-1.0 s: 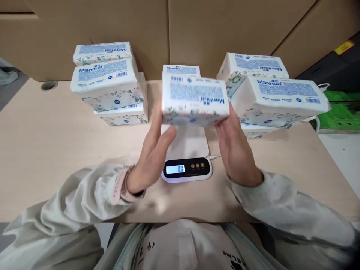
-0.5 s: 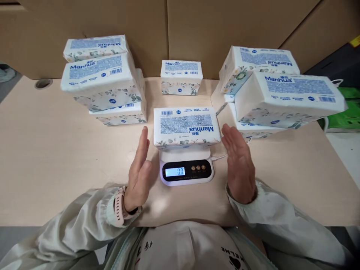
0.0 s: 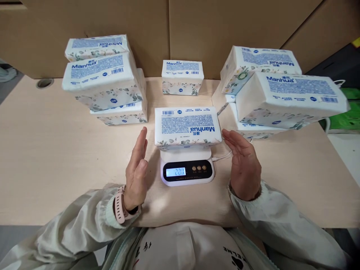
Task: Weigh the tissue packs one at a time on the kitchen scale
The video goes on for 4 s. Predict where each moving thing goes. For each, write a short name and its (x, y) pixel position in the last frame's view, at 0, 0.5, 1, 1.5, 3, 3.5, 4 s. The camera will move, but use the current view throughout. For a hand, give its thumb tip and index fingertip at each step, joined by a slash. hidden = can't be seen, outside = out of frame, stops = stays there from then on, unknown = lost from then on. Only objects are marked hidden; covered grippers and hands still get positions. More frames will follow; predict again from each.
white Manhua tissue pack: (187, 128) (187, 128) (187, 128) (187, 128) (184, 97) stops
white Manhua tissue pack: (182, 77) (182, 77) (182, 77) (182, 77) (182, 77) (192, 62) (220, 14)
right hand: (245, 153)/(232, 133) (251, 153)/(235, 133) (248, 152)/(233, 133) (250, 154)/(233, 134) (204, 89)/(201, 84) unknown

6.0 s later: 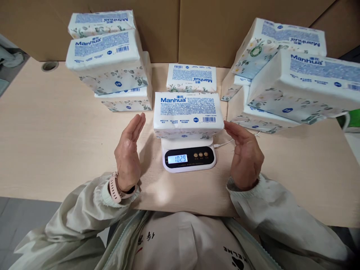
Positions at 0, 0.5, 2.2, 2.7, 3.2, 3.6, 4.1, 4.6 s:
white Manhua tissue pack: (188, 115) (188, 115) (202, 41) (205, 38) stops
white Manhua tissue pack: (108, 62) (108, 62) (108, 62) (108, 62) (122, 55) (185, 114) (190, 128) (190, 128)
right hand: (245, 141)/(229, 125) (243, 142)/(228, 125) (207, 74)/(215, 53) (175, 62)/(163, 63) (180, 59)/(163, 46) (227, 127)/(210, 107) (239, 128)/(220, 116) (232, 131)/(221, 114)

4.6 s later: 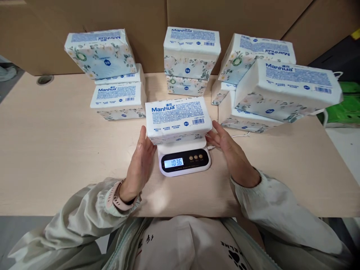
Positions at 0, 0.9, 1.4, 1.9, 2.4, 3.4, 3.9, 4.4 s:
white Manhua tissue pack: (178, 121) (178, 121) (178, 121) (178, 121) (178, 121) (186, 94) stops
white Manhua tissue pack: (119, 101) (119, 101) (119, 101) (119, 101) (119, 101) (119, 101) (119, 101) (132, 97)
left hand: (142, 139)/(148, 117) (121, 154)/(141, 133) (123, 153)/(144, 132) (123, 155)/(143, 141) (123, 154)/(144, 142) unknown
right hand: (222, 133)/(212, 118) (238, 141)/(223, 132) (240, 141)/(220, 135) (237, 142)/(220, 140) (237, 143)/(220, 143) (201, 98)/(199, 89) unknown

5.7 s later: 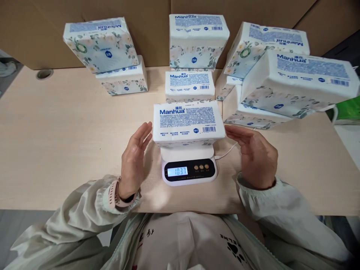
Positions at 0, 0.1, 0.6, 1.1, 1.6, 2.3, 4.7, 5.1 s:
white Manhua tissue pack: (188, 124) (188, 124) (188, 124) (188, 124) (188, 124) (188, 124) (194, 63) (194, 63)
white Manhua tissue pack: (101, 45) (101, 45) (101, 45) (101, 45) (101, 45) (101, 45) (166, 153) (191, 136)
left hand: (133, 144)/(146, 124) (133, 144)/(147, 124) (133, 143)/(146, 125) (134, 143)/(148, 128) (132, 142)/(149, 136) (137, 147)/(153, 130) unknown
right hand: (252, 132)/(233, 128) (252, 132)/(232, 128) (254, 132)/(232, 129) (253, 133)/(233, 130) (250, 134)/(233, 131) (226, 145)/(225, 120) (199, 174)/(183, 132) (216, 135)/(200, 123)

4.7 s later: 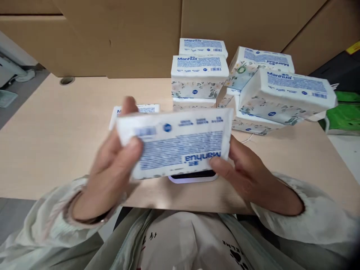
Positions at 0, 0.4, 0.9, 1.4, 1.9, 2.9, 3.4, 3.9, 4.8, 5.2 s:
white Manhua tissue pack: (177, 144) (196, 135) (197, 130) (198, 129) (198, 129) (198, 129) (198, 129) (198, 129) (152, 146) (121, 138)
right hand: (204, 159)/(192, 128) (218, 134)/(204, 125) (231, 131)/(216, 120) (251, 134)/(233, 124) (257, 134)/(230, 135) (260, 135)/(231, 136) (258, 135)/(231, 136) (244, 134)/(227, 129) (183, 153)/(176, 126) (138, 136)/(140, 141)

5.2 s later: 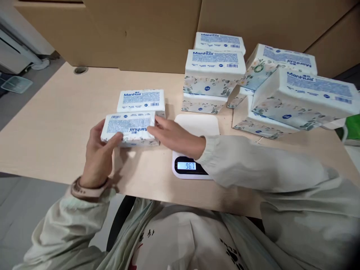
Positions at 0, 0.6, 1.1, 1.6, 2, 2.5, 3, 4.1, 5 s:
white Manhua tissue pack: (130, 129) (145, 103) stops
white Manhua tissue pack: (141, 102) (144, 80) (152, 31) (205, 121) stops

